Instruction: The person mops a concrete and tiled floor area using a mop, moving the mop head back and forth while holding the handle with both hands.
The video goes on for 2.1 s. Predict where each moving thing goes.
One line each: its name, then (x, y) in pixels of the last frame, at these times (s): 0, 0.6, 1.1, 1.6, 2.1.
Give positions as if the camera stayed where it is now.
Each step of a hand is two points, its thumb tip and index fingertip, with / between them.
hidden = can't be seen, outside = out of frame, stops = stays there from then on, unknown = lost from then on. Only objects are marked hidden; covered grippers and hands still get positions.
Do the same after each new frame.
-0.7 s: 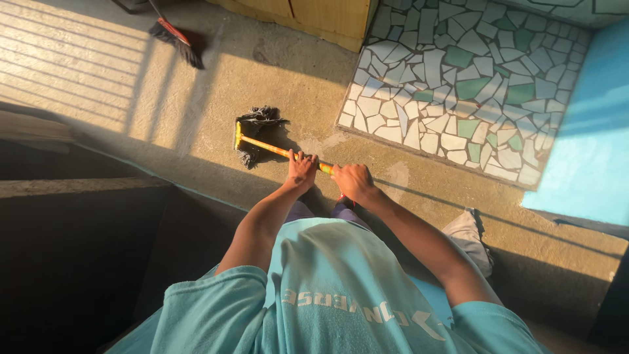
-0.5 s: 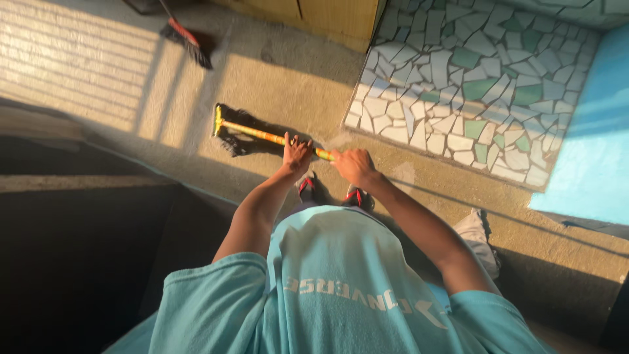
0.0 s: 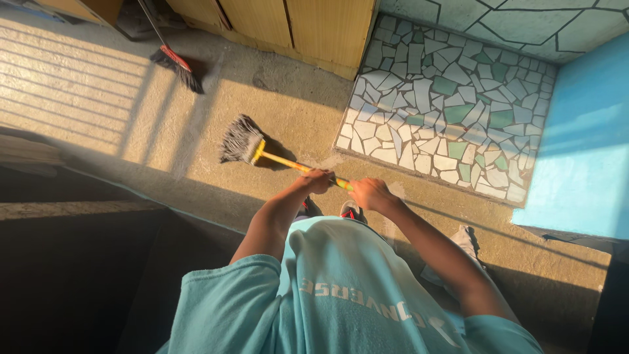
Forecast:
yellow-handled string mop: (278, 159) (266, 129) (223, 117) (244, 143) (200, 135)
left hand: (330, 182)/(331, 177) (337, 149)/(336, 144) (295, 146)/(294, 132) (317, 155)/(305, 160) (254, 150)/(248, 150)
right hand: (350, 191)/(354, 184) (367, 155)/(365, 144) (313, 152)/(313, 144) (315, 161)/(316, 154) (257, 164)/(258, 159)

